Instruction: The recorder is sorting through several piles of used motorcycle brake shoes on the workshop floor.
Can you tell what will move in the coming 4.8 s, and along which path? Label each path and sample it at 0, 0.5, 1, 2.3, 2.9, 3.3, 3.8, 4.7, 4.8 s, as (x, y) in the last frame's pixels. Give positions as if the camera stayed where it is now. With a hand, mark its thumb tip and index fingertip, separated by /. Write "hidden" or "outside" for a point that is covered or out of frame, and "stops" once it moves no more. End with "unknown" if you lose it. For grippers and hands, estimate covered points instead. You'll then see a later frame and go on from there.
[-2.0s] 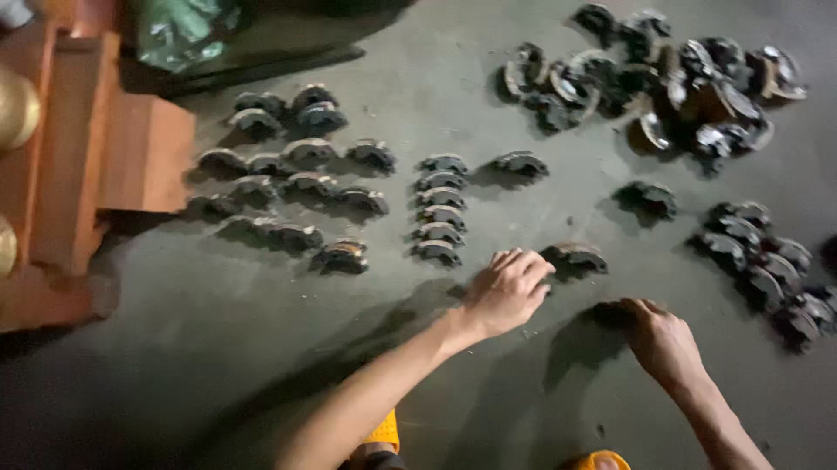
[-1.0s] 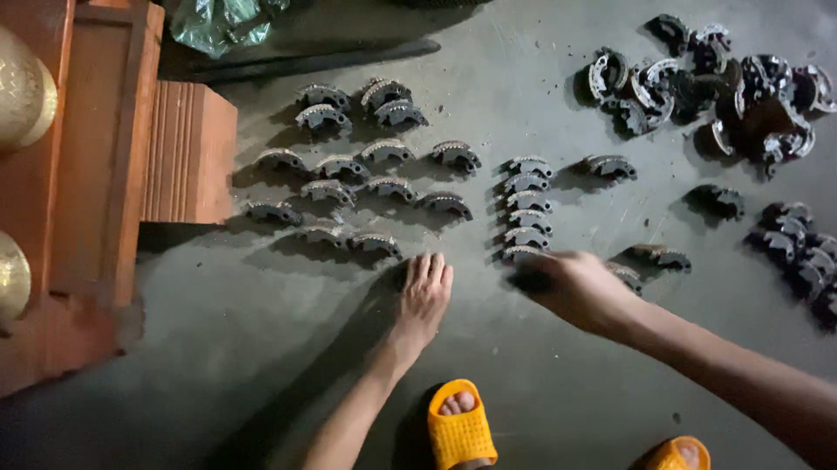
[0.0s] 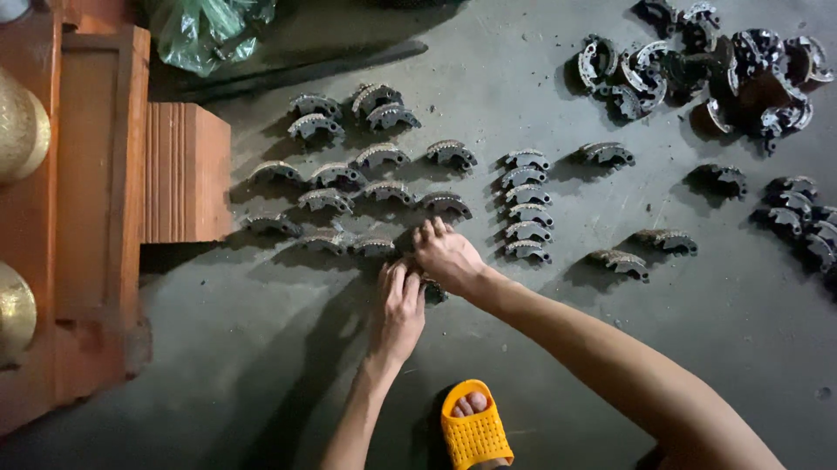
stack of worn brake shoes: (668, 242) (668, 242) hidden (435, 135) stops
stack of gray brake shoes: (607, 154) (607, 154) (607, 154) (607, 154) (564, 179) (560, 142) (401, 94) (436, 97) (436, 97)
left hand: (425, 285)/(419, 275) (424, 285)/(417, 276) (534, 271)/(541, 255) (437, 205)/(437, 192) (542, 210)/(546, 175) (437, 187)/(434, 165) (378, 187)/(374, 168) (498, 237)/(502, 221) (500, 240)/(503, 226)
right hand: (429, 268)/(419, 231) (429, 279)/(414, 234) (621, 269)/(623, 250) (456, 144)/(444, 123) (582, 206)/(568, 167) (559, 152)/(564, 152) (421, 100)/(421, 94) (616, 234)/(613, 218) (597, 250)/(595, 239)

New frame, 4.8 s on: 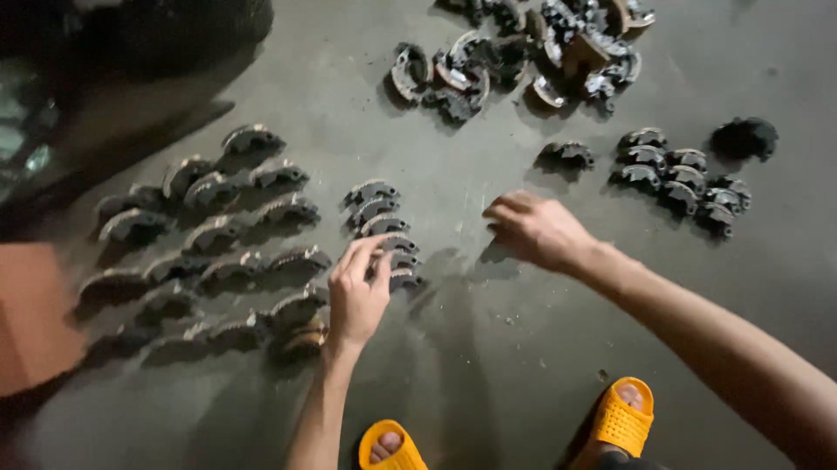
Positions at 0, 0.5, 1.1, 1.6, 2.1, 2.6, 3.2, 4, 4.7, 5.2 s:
gray brake shoe: (405, 279) (405, 279) (404, 285) (402, 293) (416, 243) (376, 185) (382, 174) stops
gray brake shoe: (371, 192) (371, 192) (371, 192) (371, 192) (371, 192) (374, 190) (381, 169) stops
gray brake shoe: (383, 226) (383, 226) (383, 226) (383, 226) (383, 226) (383, 226) (383, 226) (383, 226) (388, 251) (377, 275)
gray brake shoe: (396, 244) (396, 244) (396, 244) (396, 244) (396, 244) (396, 244) (396, 244) (389, 252) (391, 258) (385, 279)
gray brake shoe: (402, 261) (402, 261) (402, 261) (402, 261) (402, 261) (402, 261) (402, 261) (389, 273) (379, 275) (394, 281)
left hand: (388, 255)/(385, 241) (373, 298)/(364, 281) (412, 297)/(397, 279) (420, 305)/(406, 290) (413, 299)/(393, 269) (398, 278)/(384, 265) (415, 279)/(406, 267) (383, 286)/(384, 269) (376, 287)/(381, 273) (381, 292)/(377, 266)
right hand: (493, 229)/(488, 218) (452, 316)/(442, 301) (436, 295)/(432, 274) (432, 298)/(427, 279) (442, 231)/(439, 234) (395, 189)/(389, 177) (413, 210)/(401, 190) (402, 257)/(404, 249) (407, 250)/(403, 246) (395, 248)/(388, 223)

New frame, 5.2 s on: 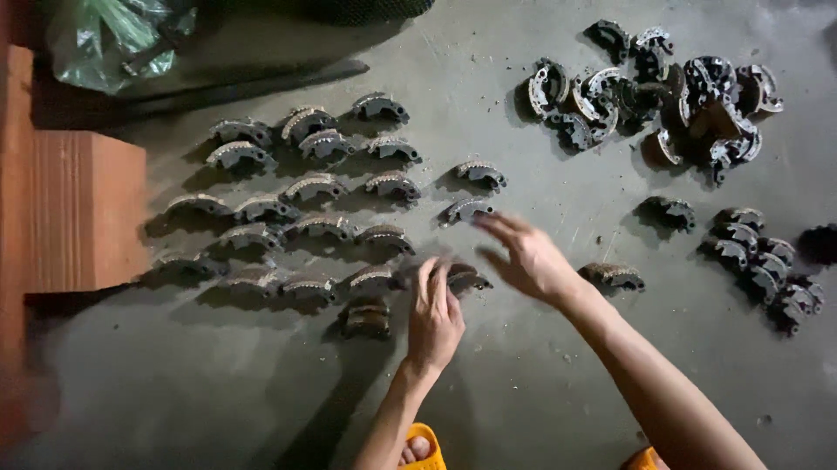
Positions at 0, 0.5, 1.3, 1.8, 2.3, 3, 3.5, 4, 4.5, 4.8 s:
stack of brownish brake shoes: (612, 278) (612, 278) (612, 278) (612, 278) (612, 278) (612, 278) (612, 278) (567, 262) (528, 273) (460, 187)
gray brake shoe: (480, 176) (467, 169) (421, 103) (443, 116) stops
gray brake shoe: (480, 170) (466, 164) (421, 99) (444, 110) stops
gray brake shoe: (468, 209) (477, 177) (422, 109) (443, 122) stops
gray brake shoe: (463, 273) (454, 266) (447, 254) (456, 265) (468, 218) (440, 135) (454, 153) stops
gray brake shoe: (464, 278) (456, 272) (450, 259) (458, 271) (468, 224) (440, 141) (453, 158) stops
gray brake shoe: (466, 283) (458, 277) (452, 264) (461, 277) (467, 229) (439, 146) (452, 164) stops
left hand: (445, 289)/(451, 263) (454, 292)/(455, 269) (452, 282)/(454, 255) (421, 274)/(424, 253) (423, 267)/(426, 243) (431, 273)/(433, 248) (515, 289)/(525, 272) (529, 299)/(535, 277) (470, 299)/(473, 279) (452, 327)/(456, 303)
right hand: (474, 252)/(471, 225) (478, 181)/(475, 165) (430, 99)/(418, 96) (463, 204)/(467, 176) (468, 227)/(461, 222) (452, 142)/(446, 128) (630, 249)/(635, 232) (571, 271)/(569, 253) (533, 271)/(529, 273) (467, 185)/(468, 184)

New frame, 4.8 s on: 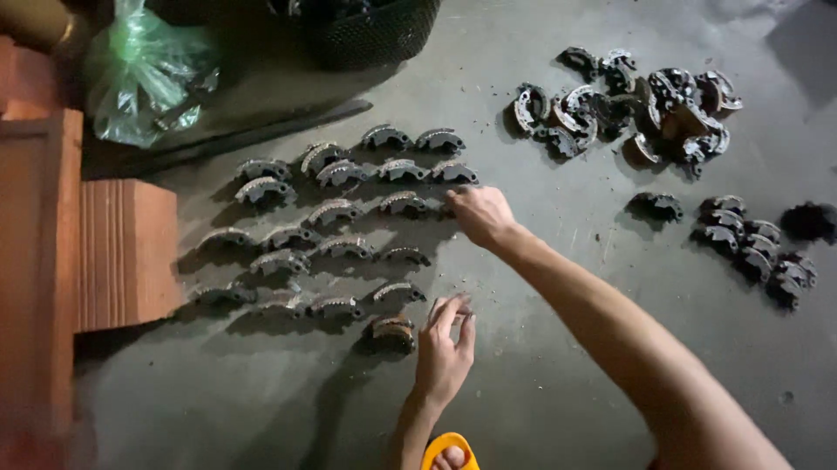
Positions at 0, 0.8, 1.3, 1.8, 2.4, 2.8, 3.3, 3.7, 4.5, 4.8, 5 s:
pair of dark brake shoes: (655, 208) (655, 208) (655, 208) (655, 208) (644, 215) (638, 219) (630, 224) (606, 212) (452, 250) (443, 251) (438, 249)
silver-edged brake shoe: (524, 110) (524, 110) (524, 110) (524, 110) (524, 110) (533, 102) (649, 227) (610, 218) (454, 255) (446, 256) (441, 254)
left hand: (469, 322)/(469, 298) (508, 333)/(508, 307) (525, 282)/(553, 225) (517, 285)/(515, 208) (507, 281)/(509, 215) (513, 291)/(515, 216) (537, 265)/(526, 233) (508, 277)/(514, 277) (501, 337)/(496, 325) stops
right hand: (460, 201)/(459, 201) (685, 161)/(685, 176) (673, 220)/(667, 210) (583, 150)/(584, 111) (530, 144)/(517, 124) (535, 119)/(540, 95) (633, 239)/(644, 218) (612, 216)/(609, 204) (465, 255)/(453, 250) (461, 251)/(450, 245) (460, 257)/(444, 242)

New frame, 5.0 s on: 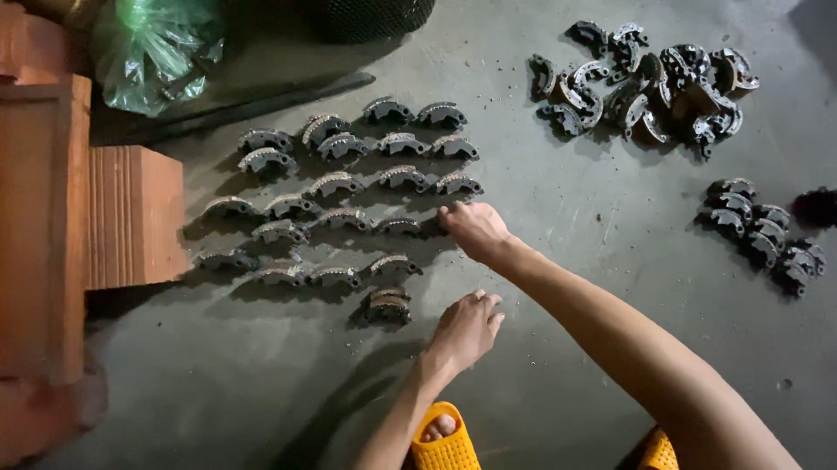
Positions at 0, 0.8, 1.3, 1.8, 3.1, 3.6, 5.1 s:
dark brake shoe: (732, 202) (732, 202) (732, 202) (732, 202) (687, 237) (674, 238) (658, 232)
dark brake shoe: (727, 219) (727, 219) (727, 219) (735, 235) (694, 242) (675, 244) (650, 238)
dark brake shoe: (768, 231) (768, 231) (768, 231) (768, 231) (768, 231) (737, 245) (791, 301)
left hand: (497, 314)/(496, 302) (557, 299)/(527, 300) (640, 235)/(660, 211) (681, 242)/(691, 221) (676, 240)/(679, 224) (662, 244)/(676, 226) (664, 273)/(692, 217)
right hand: (466, 233)/(450, 217) (587, 314)/(588, 303) (682, 325)/(685, 318) (697, 336)/(696, 322) (705, 344)/(705, 333) (737, 255)/(747, 251) (828, 298)/outside

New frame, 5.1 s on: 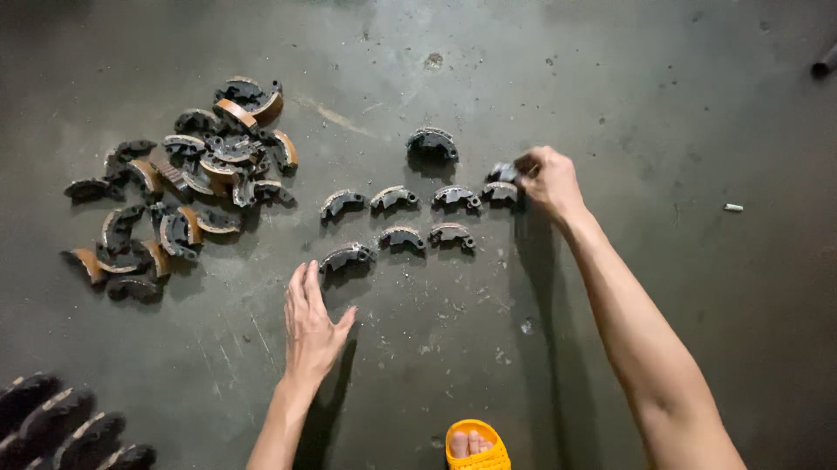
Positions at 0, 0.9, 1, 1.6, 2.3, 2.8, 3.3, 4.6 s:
gray brake shoe: (455, 198) (455, 198) (455, 198) (455, 198) (455, 198) (507, 169) stops
dark brake shoe: (451, 236) (451, 236) (451, 236) (453, 233) (452, 256) (452, 256) (452, 256) (443, 261)
left hand: (351, 310)/(314, 260) (362, 313)/(305, 277) (358, 355)/(304, 296) (348, 369)/(325, 310) (352, 375)/(324, 309) (350, 374)/(324, 310) (356, 365)/(321, 314) (343, 366)/(307, 304)
right hand: (522, 173)/(524, 160) (469, 280)/(466, 278) (503, 251)/(501, 242) (462, 240)/(466, 221) (465, 207)/(465, 189) (530, 173)/(526, 157) (510, 245)/(506, 232) (436, 251)/(433, 244)

